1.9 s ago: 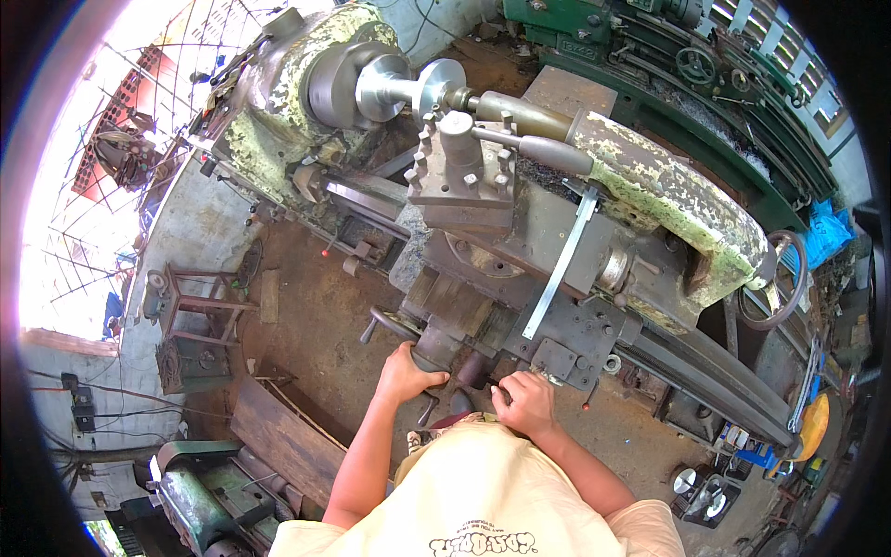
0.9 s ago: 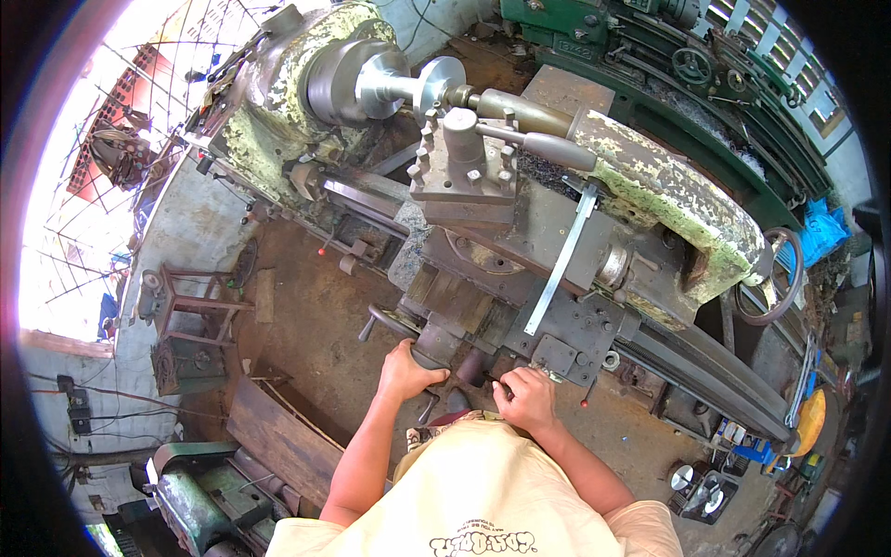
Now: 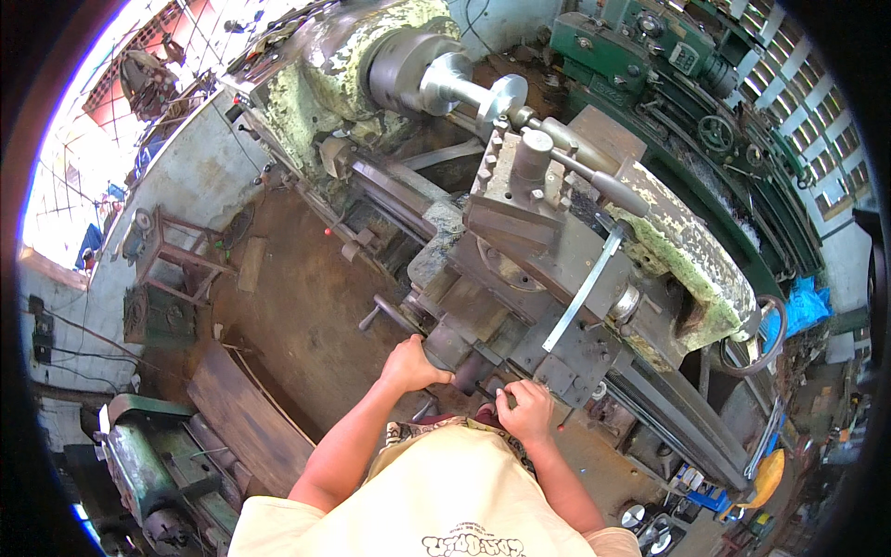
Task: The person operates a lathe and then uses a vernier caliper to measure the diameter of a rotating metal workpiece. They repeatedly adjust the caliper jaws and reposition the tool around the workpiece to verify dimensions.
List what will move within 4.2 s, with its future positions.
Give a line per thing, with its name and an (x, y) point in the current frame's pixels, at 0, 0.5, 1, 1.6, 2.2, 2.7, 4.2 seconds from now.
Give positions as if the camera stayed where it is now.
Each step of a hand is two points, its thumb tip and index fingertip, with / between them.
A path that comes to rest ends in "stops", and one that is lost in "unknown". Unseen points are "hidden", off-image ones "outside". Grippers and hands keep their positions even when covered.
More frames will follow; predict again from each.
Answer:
metal cross-slide crank handle with dial: (434, 368) (436, 364) (434, 365) (422, 377) (420, 377) (421, 378) (414, 375)
lathe feed lever with black knob: (507, 397) (510, 397) (517, 395) (509, 396) (505, 394) (509, 390) (540, 397)
left hand: (450, 380)/(416, 340) (452, 378)/(417, 342) (454, 377)/(421, 345) (430, 404)/(405, 363) (405, 403)/(402, 363) (425, 397)/(422, 404) (404, 394)/(402, 397)
right hand: (501, 391)/(508, 393) (502, 391)/(510, 393) (504, 391)/(512, 392) (502, 394)/(509, 394) (501, 392)/(508, 394) (501, 389)/(508, 392) (551, 410)/(558, 399)

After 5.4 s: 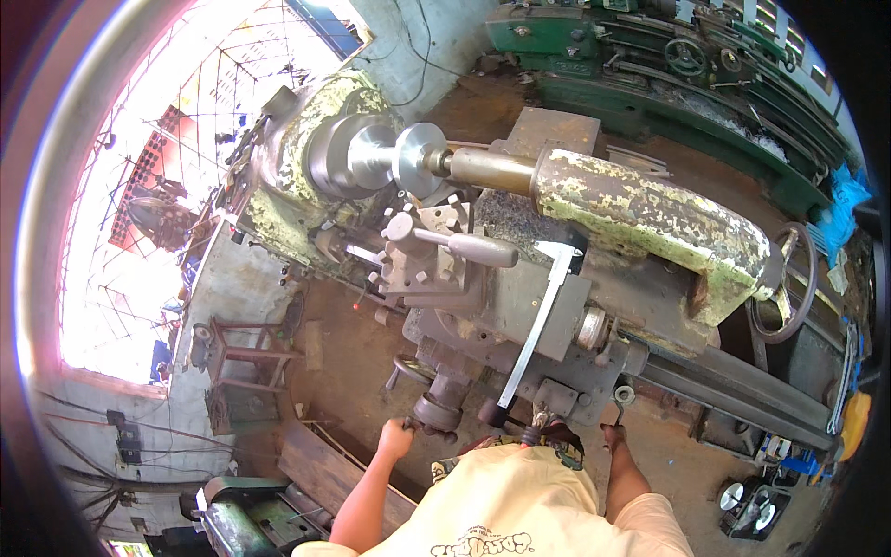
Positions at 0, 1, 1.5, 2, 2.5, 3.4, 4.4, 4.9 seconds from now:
steel vernier caliper: (537, 324) (537, 324) (518, 330) (515, 318) (499, 107) (399, 101) (432, 109) (424, 108)
left hand: (427, 434)/(425, 433) (437, 440)/(434, 428) (362, 381)/(366, 355) (362, 368)/(371, 343) (334, 206)/(338, 187) (408, 111)/(426, 94) (405, 113)/(418, 97) (403, 111)/(415, 98)
right hand: (599, 423)/(606, 428) (652, 428)/(655, 432) (591, 350)/(614, 356) (578, 363)/(599, 361) (665, 146)/(683, 154) (442, 114)/(438, 97) stops

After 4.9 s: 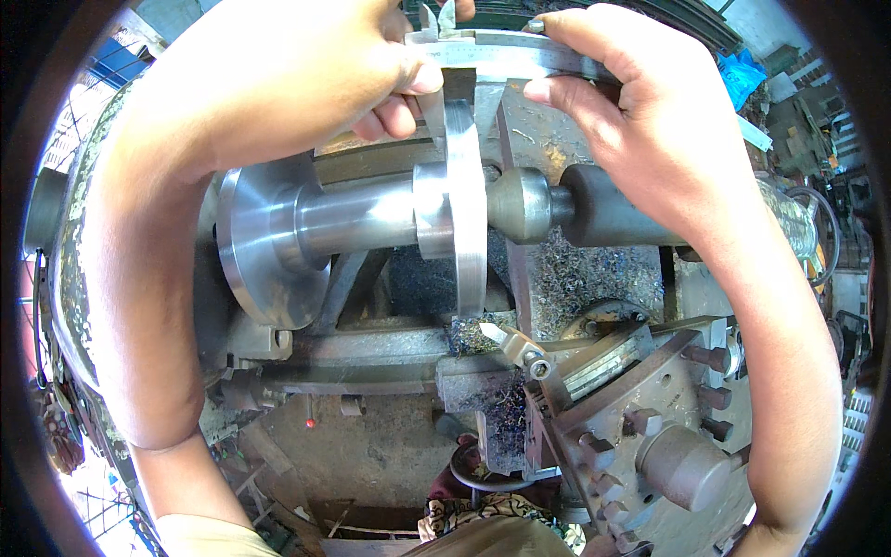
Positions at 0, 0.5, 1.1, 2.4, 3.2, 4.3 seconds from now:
left hand: (434, 61)/(446, 19) (438, 61)/(446, 15) (434, 57)/(449, 12) (431, 60)/(442, 2) stops
right hand: (545, 81)/(553, 39) (535, 79)/(551, 40) (537, 88)/(543, 29) (535, 83)/(540, 37) (528, 78)/(536, 31) (533, 87)/(543, 43)

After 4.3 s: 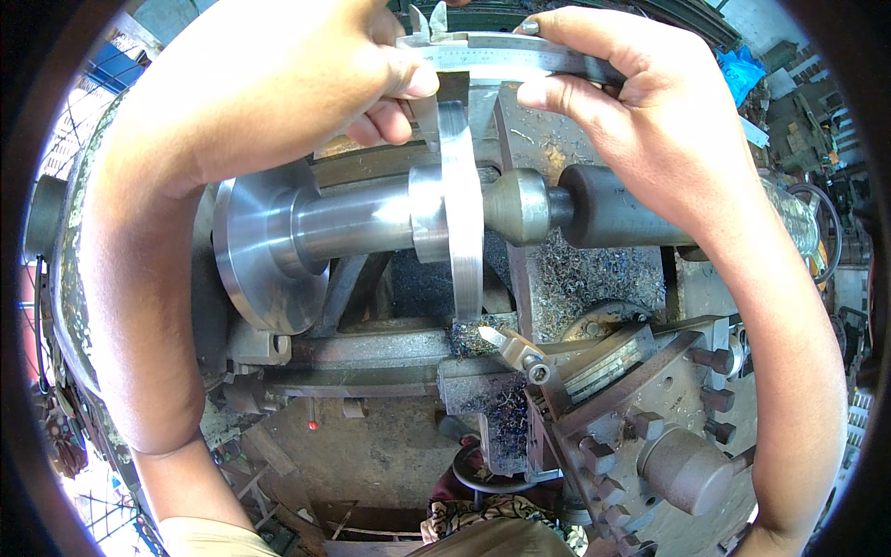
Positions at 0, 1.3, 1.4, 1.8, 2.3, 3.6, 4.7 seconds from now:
steel vernier caliper: (550, 57) (578, 32) (565, 30) (544, 45) (548, 79) (544, 73) (418, 72)
left hand: (427, 62)/(438, 2) (412, 46)/outside (438, 41)/outside (442, 79)/(440, 14) (456, 103)/(449, 43) (408, 82)/(409, 18) (212, 147)/(211, 127)
right hand: (529, 87)/(539, 41) (566, 38)/(592, 39) (553, 46)/(574, 30) (528, 67)/(542, 23) (518, 101)/(533, 68) (572, 100)/(568, 52) (542, 89)/(549, 59)

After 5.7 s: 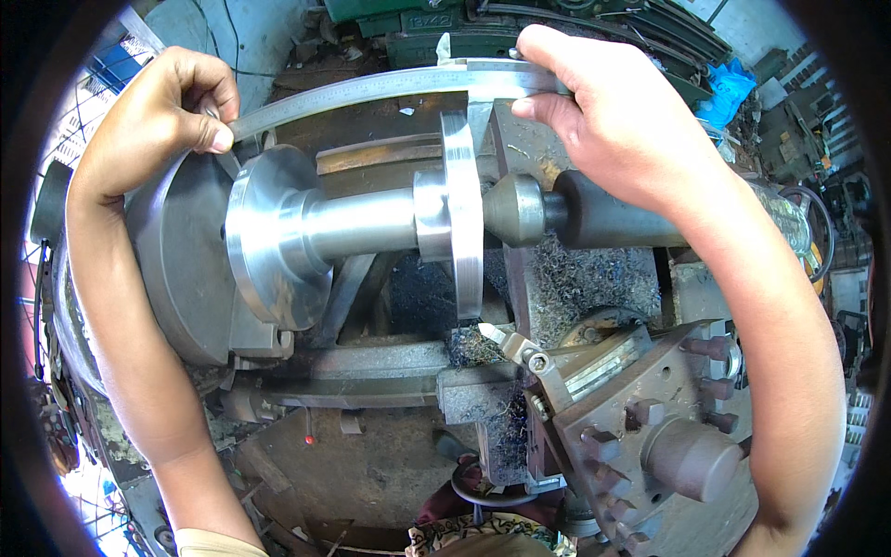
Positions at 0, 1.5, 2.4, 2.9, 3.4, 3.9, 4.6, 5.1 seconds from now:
left hand: (226, 145)/(224, 126) (226, 134)/(221, 118) (216, 157)/(210, 135) (214, 160)/(209, 136) (226, 148)/(222, 97) (218, 148)/(211, 122) (219, 147)/(215, 119) (224, 142)/(218, 117)
right hand: (524, 98)/(532, 66) (528, 100)/(545, 66) (531, 102)/(550, 69) (535, 102)/(552, 70) (530, 105)/(544, 70) (525, 98)/(552, 76) (524, 97)/(553, 72) (535, 102)/(563, 79)

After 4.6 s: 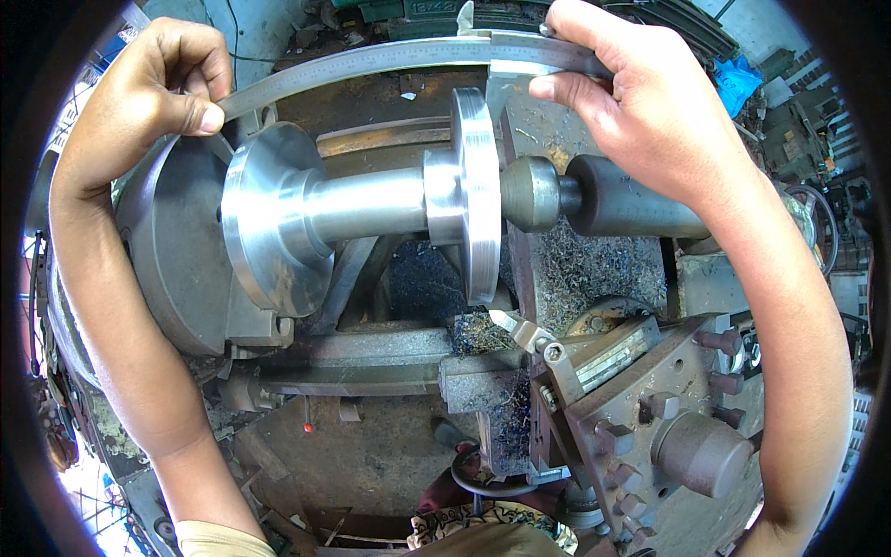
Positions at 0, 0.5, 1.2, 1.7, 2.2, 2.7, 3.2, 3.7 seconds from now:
steel vernier caliper: (432, 52) (432, 54) (424, 26) (427, 62) (430, 30) stops
left hand: (216, 126)/(213, 96) (221, 120)/(216, 94) (201, 105)/(184, 85) (214, 141)/(208, 114) (198, 106)/(184, 83) (198, 107)/(186, 84) (200, 107)/(202, 82) (202, 107)/(205, 80)
right hand: (543, 77)/(575, 53) (554, 83)/(585, 60) (548, 55)/(575, 27) (564, 93)/(572, 50) (555, 55)/(582, 36) (556, 58)/(587, 37) (554, 60)/(588, 38) (541, 55)/(579, 37)

